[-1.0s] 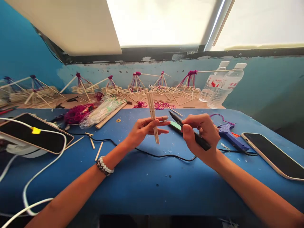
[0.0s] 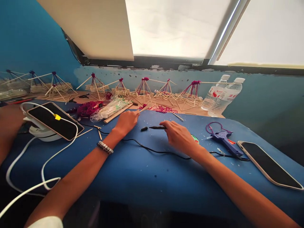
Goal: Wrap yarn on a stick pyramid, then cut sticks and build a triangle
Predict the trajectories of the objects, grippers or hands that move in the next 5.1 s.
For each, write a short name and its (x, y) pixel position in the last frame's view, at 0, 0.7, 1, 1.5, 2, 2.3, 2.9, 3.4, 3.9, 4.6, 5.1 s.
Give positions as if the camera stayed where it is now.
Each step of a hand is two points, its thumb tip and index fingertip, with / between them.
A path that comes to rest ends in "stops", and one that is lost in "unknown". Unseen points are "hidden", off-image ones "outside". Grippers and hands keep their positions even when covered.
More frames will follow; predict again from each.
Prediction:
black marker pen: (161, 127) (155, 130) (151, 132) (141, 130) (157, 127) (163, 125) (168, 122) (171, 120) (169, 114) (169, 112) (171, 109)
bundle of wooden sticks: (140, 111) (144, 118) (144, 118) (144, 119) (140, 112) (142, 112) (148, 112) (148, 111) (152, 111) stops
left hand: (138, 114)/(137, 115) (141, 120)/(144, 115) (141, 120)/(144, 116) (141, 121)/(144, 117) (144, 114)/(144, 113) (146, 112)/(147, 113) (154, 112)/(156, 111) (154, 112)/(157, 113) (156, 115)/(160, 115) stops
right hand: (169, 130)/(161, 126) (163, 131)/(156, 129) (161, 133)/(154, 130) (147, 134)/(147, 133) (162, 123)/(162, 121) (170, 110)/(168, 122) (168, 112)/(167, 117) (167, 114)/(168, 120) (168, 113)/(171, 126) (167, 112)/(165, 126) (166, 111)/(167, 127)

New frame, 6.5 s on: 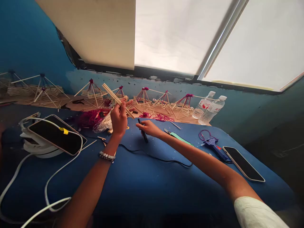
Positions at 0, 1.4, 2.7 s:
black marker pen: (143, 130) (125, 129) (125, 129)
bundle of wooden sticks: (118, 101) (157, 124) (156, 125)
left hand: (125, 101)/(128, 97) (165, 127)/(166, 126) (166, 131)/(166, 132)
right hand: (136, 124)/(141, 129) (164, 129)/(161, 135) (155, 143)/(156, 147)

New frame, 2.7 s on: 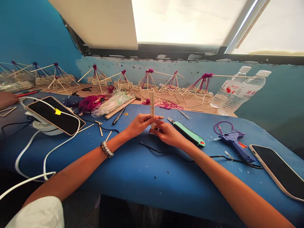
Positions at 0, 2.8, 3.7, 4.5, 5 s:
bundle of wooden sticks: (152, 111) (147, 110) (152, 120) hidden hidden
dark blue cutting pliers: hidden hidden (178, 94) (183, 98) (190, 108)
thin wooden stick: hidden hidden hidden (156, 102) (160, 111)
left hand: (160, 118)/(164, 120) (153, 112)/(154, 114) (148, 119)/(146, 122) (166, 118)/(160, 117) (170, 123)/(167, 123)

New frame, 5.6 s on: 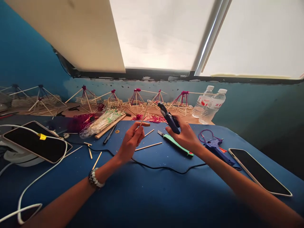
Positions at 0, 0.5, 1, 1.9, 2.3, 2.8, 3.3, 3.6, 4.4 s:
dark blue cutting pliers: (169, 118) (165, 135) stops
thin wooden stick: (144, 116) (154, 126) stops
left hand: (144, 126)/(148, 128) (151, 132)/(152, 146) (151, 134)/(149, 140) (150, 134)/(149, 138) (150, 134)/(150, 137) (149, 133)/(150, 136) (150, 133)/(151, 137) (149, 133)/(148, 139) (149, 133)/(152, 135)
right hand: (166, 128)/(167, 119) (166, 143)/(164, 132) (166, 143)/(166, 137) (166, 142)/(167, 137) stops

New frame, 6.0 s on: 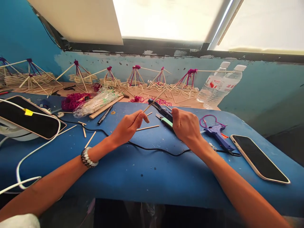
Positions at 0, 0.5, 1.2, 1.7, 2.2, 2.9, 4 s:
dark blue cutting pliers: (163, 111) (165, 110) (166, 109) (175, 103) (184, 102) (161, 118) (161, 114)
thin wooden stick: (151, 104) (151, 104) (149, 104) (140, 111) (131, 110) hidden (115, 123)
thin wooden stick: (148, 115) (148, 115) (148, 115) (148, 115) (148, 115) (138, 117) (150, 106)
left hand: (144, 114)/(147, 123) (145, 113)/(148, 123) (145, 112)/(147, 122) (142, 111)/(146, 121) (131, 112)/(131, 113) (135, 118)/(133, 118) (144, 115)/(146, 118)
right hand: (172, 109)/(172, 123) (175, 104)/(172, 118) (175, 102)/(172, 117) (187, 99)/(178, 113) (199, 98)/(179, 113) (161, 116)/(171, 122) (160, 117)/(166, 119)

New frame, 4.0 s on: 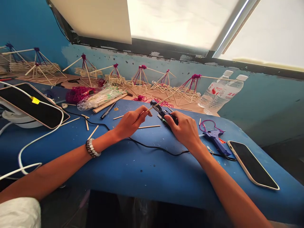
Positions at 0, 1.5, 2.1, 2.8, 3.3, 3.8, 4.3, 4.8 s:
dark blue cutting pliers: (164, 114) (164, 112) (164, 112) (167, 111) stops
thin wooden stick: (156, 104) (155, 103) (158, 103) (158, 103) (161, 104) (163, 102) (163, 101) (161, 105)
left hand: (148, 112)/(149, 117) (147, 112)/(149, 114) (150, 112)/(151, 115) (150, 112)/(152, 115) (152, 113)/(154, 117) (153, 114)/(154, 118) stops
right hand: (164, 116)/(168, 120) (167, 115)/(169, 121) (169, 112)/(173, 124) (177, 106)/(173, 121) (181, 104)/(171, 118) (182, 103)/(172, 117) (181, 104)/(170, 118) (180, 105)/(171, 120)

